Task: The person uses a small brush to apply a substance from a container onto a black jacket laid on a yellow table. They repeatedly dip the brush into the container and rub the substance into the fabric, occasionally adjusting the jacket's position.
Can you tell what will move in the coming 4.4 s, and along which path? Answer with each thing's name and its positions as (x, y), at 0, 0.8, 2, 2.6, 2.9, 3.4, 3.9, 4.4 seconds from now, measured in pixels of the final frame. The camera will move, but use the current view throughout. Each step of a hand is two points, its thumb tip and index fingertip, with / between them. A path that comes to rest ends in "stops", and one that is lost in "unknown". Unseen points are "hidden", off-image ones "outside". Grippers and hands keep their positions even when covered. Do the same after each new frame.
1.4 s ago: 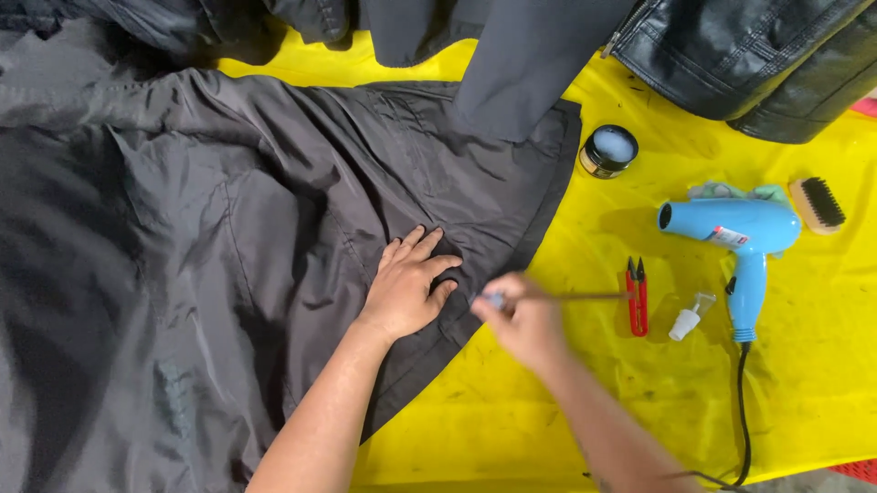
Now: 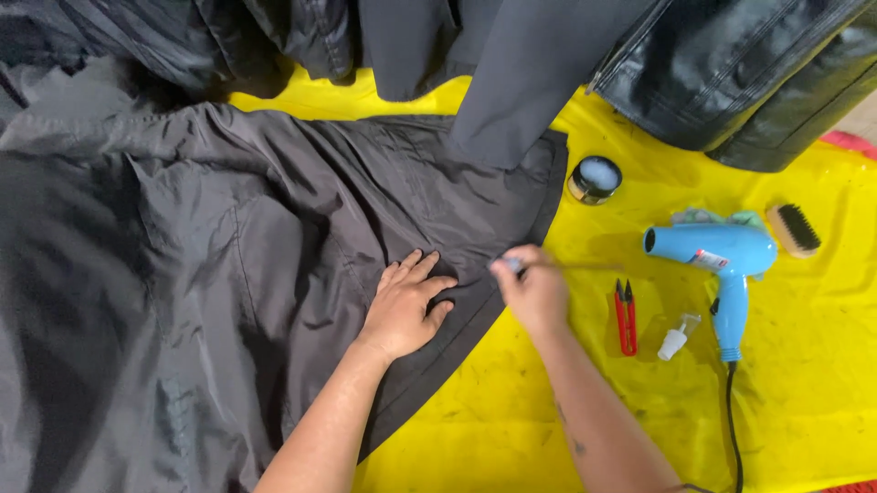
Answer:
thin brush with blue-grey cloth tip: (551, 266) (566, 272) (540, 288) (552, 296) (568, 254) (584, 258) (561, 223) (568, 213)
left hand: (450, 304)/(453, 284) (450, 303)/(452, 283) (460, 313)/(451, 280) (438, 299)/(420, 257) (434, 298)/(414, 260) (469, 298)/(457, 245) (493, 293)/(470, 247) (489, 293)/(472, 249)
right hand: (495, 265)/(511, 255) (506, 270)/(518, 257) (497, 279)/(511, 270) (499, 288)/(512, 277) (518, 248)/(529, 239) (522, 263)/(525, 246) (522, 227)/(532, 217) (526, 222)/(539, 214)

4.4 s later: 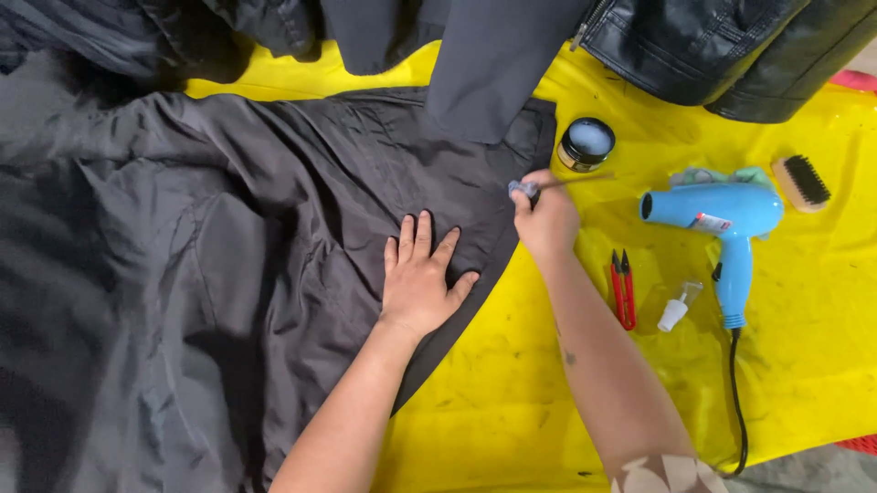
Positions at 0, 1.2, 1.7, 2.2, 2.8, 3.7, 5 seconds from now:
thin brush with blue-grey cloth tip: (556, 183) (558, 219) (564, 192) (555, 205) (557, 201) (536, 282) (576, 209)
left hand: (475, 276)/(455, 230) (475, 285)/(456, 239) (475, 286)/(455, 241) (475, 285)/(457, 241) (475, 286)/(456, 242) (474, 288)/(455, 243) (473, 295)/(455, 249)
right hand: (512, 196)/(526, 187) (516, 224)/(531, 217) (517, 199)/(531, 192) (506, 207)/(520, 200) (508, 210)/(523, 202) (491, 277)/(501, 267) (538, 224)/(548, 217)

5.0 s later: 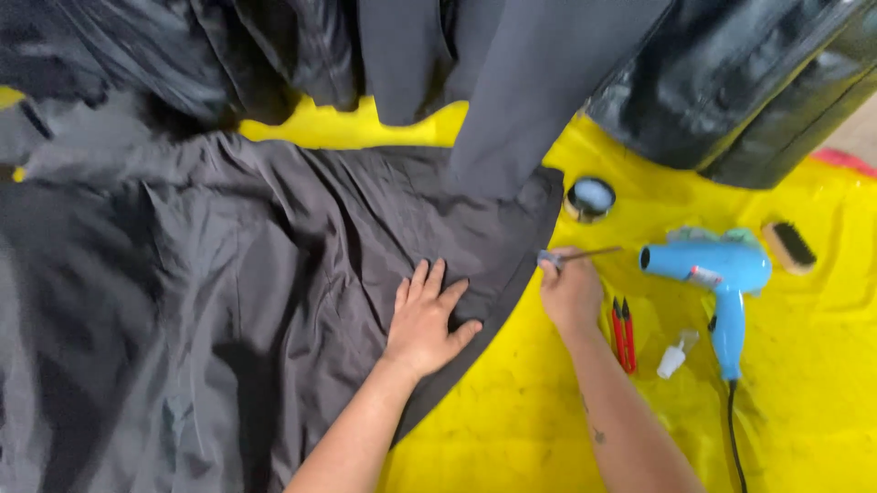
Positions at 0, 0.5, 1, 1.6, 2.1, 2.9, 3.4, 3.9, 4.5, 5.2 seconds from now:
thin brush with blue-grey cloth tip: (577, 255) (554, 260) (544, 285) (542, 275) (542, 271) (542, 263) (575, 261) (565, 257) (563, 275) (558, 302)
left hand: (479, 326)/(465, 282) (479, 324)/(464, 281) (480, 325)/(465, 282) (480, 328)/(465, 284) (480, 327)/(465, 284) (477, 327)/(466, 285) (479, 327)/(467, 285) (479, 324)/(466, 285) (477, 324)/(466, 286) (466, 313)/(466, 286)
right hand: (541, 266)/(550, 261) (516, 266)/(527, 257) (500, 284)/(511, 275) (503, 281)/(516, 271) (491, 284)/(503, 273) (497, 264)/(509, 256) (518, 262)/(528, 254) (522, 261)/(533, 254) (521, 275)/(533, 268) (491, 307)/(497, 295)

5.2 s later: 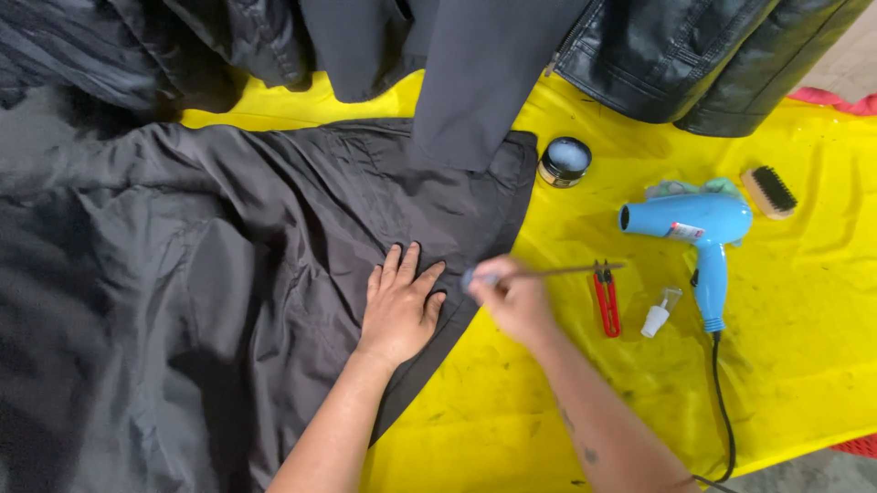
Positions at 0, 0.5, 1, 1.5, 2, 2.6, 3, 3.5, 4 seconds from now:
thin brush with blue-grey cloth tip: (537, 274) (530, 253) (519, 251) (526, 223) (532, 215) (532, 219) (524, 231) (574, 226) (574, 229)
black fabric jacket: (210, 310) (210, 310) (210, 310) (210, 310) (210, 310) (210, 310) (210, 310) (191, 319) (156, 270)
left hand: (443, 295)/(442, 266) (441, 292)/(443, 267) (438, 293)/(442, 268) (441, 294)/(443, 267) (445, 294)/(445, 265) (446, 294)/(445, 265) (448, 296)/(444, 266) (373, 341)/(356, 306) (262, 311)/(239, 280)
right hand: (469, 285)/(475, 273) (478, 275)/(482, 260) (472, 270)/(481, 262) (487, 246)/(496, 237) (489, 234)/(500, 228) (488, 238)/(501, 233) (479, 250)/(491, 242) (511, 233)/(513, 224) (507, 238)/(511, 230)

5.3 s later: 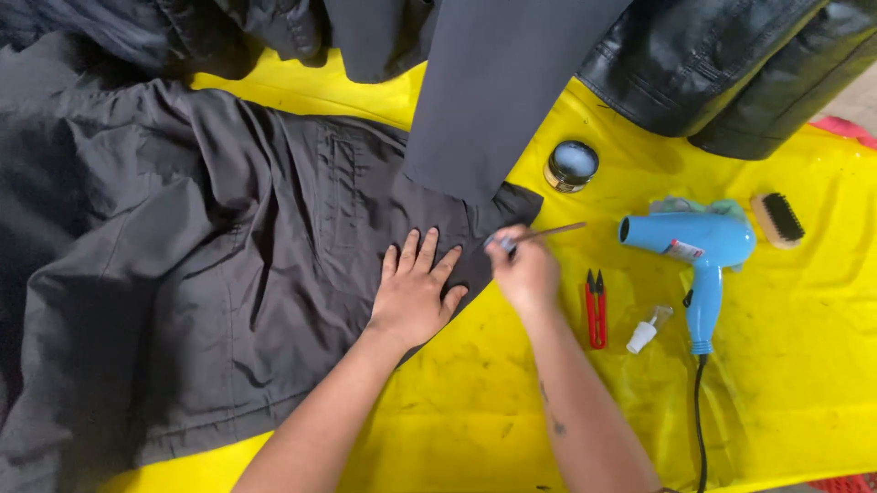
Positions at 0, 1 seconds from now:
thin brush with blue-grey cloth tip: (532, 236) (494, 293)
right hand: (488, 250)/(498, 240) (478, 284)/(482, 277)

